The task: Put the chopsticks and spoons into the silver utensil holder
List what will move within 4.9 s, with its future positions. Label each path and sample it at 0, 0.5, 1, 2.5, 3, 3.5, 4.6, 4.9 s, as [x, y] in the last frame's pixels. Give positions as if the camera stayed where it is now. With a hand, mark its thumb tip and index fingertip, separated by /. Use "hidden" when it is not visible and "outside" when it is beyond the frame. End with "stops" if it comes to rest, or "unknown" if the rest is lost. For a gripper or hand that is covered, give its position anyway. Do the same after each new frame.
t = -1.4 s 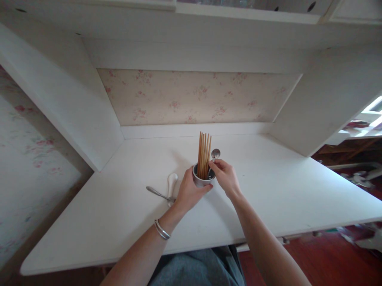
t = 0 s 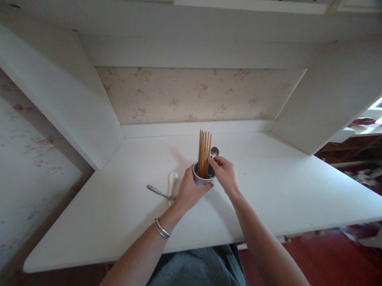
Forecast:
silver utensil holder: [204, 177] [205, 177] [205, 178] [205, 177] [204, 177] [205, 177] [220, 162] [241, 151]
bunch of wooden chopsticks: [204, 153] [206, 153] [207, 153] [211, 152] [210, 152] [211, 153] [232, 135] [251, 128]
metal spoon: [213, 155] [215, 155] [217, 155] [219, 155] [218, 154] [219, 155] [237, 143] [256, 134]
metal spoon: [161, 194] [161, 194] [169, 198] [197, 158] [199, 155] [200, 155] [219, 140] [240, 133]
white ceramic spoon: [173, 182] [173, 182] [173, 182] [173, 182] [175, 180] [178, 159] [221, 153] [241, 142]
left hand: [212, 185]/[201, 165] [210, 189]/[198, 165] [163, 197]/[168, 196] [193, 162]/[191, 160] [177, 185]/[170, 188] [178, 164]/[176, 170] [193, 169]/[193, 164] [192, 178]/[194, 175]
right hand: [210, 158]/[209, 164] [202, 181]/[212, 158] [202, 182]/[212, 159] [201, 184]/[210, 160] [201, 183]/[210, 160] [201, 183]/[210, 160] [218, 163]/[223, 150] [238, 149]/[243, 142]

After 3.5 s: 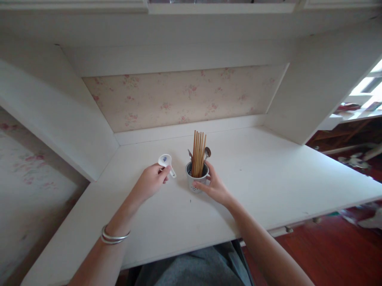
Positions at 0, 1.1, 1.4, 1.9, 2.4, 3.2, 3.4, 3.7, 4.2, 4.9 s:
silver utensil holder: [197, 177] [211, 161] [232, 148] [236, 150] stops
bunch of wooden chopsticks: [199, 153] [217, 134] [238, 125] [244, 129] [248, 129] stops
metal spoon: [206, 155] [223, 141] [244, 130] [249, 133] stops
metal spoon: [191, 156] [208, 140] [230, 130] [235, 132] stops
white ceramic spoon: [167, 163] [210, 152] [231, 139] [236, 141] stops
left hand: [170, 167]/[170, 174] [187, 171]/[187, 166] [188, 180]/[189, 176] [189, 183]/[191, 181] [188, 183]/[190, 181] [177, 184]/[181, 188] stops
right hand: [196, 184]/[203, 160] [211, 162]/[215, 149] [231, 147]/[235, 139] [236, 151]/[239, 141] [244, 155]/[254, 142] [183, 179]/[177, 182] [186, 181]/[181, 185] stops

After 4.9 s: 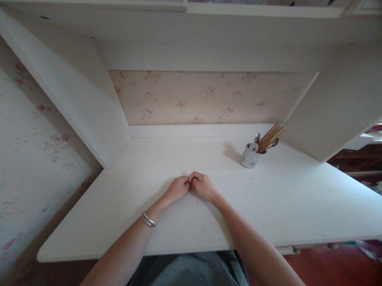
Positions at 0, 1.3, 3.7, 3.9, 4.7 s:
silver utensil holder: [252, 156] [252, 156] [191, 189] [191, 184] [189, 189]
bunch of wooden chopsticks: [270, 137] [271, 137] [157, 153] [159, 151] [151, 154]
white ceramic spoon: [254, 147] [253, 147] [142, 142] [143, 142] [146, 144]
left hand: [187, 184]/[191, 189] [195, 178]/[193, 174] [152, 146]/[149, 143] [161, 155]/[159, 153] [156, 158]/[153, 152]
right hand: [195, 182]/[189, 184] [243, 153]/[259, 152] [194, 181]/[187, 185] [193, 179]/[187, 180] [192, 183]/[185, 182]

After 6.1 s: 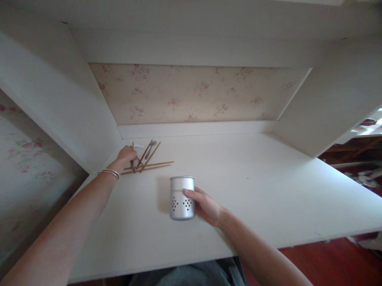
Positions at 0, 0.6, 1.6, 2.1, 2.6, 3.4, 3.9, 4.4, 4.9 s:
silver utensil holder: [182, 198] [181, 197] [166, 140] stops
right hand: [185, 191]/[178, 189] [184, 191]/[177, 187] [163, 145]/[174, 135] [155, 174]/[156, 174] [153, 161]/[154, 163] [154, 159]/[153, 157] [169, 183]/[166, 181] unknown

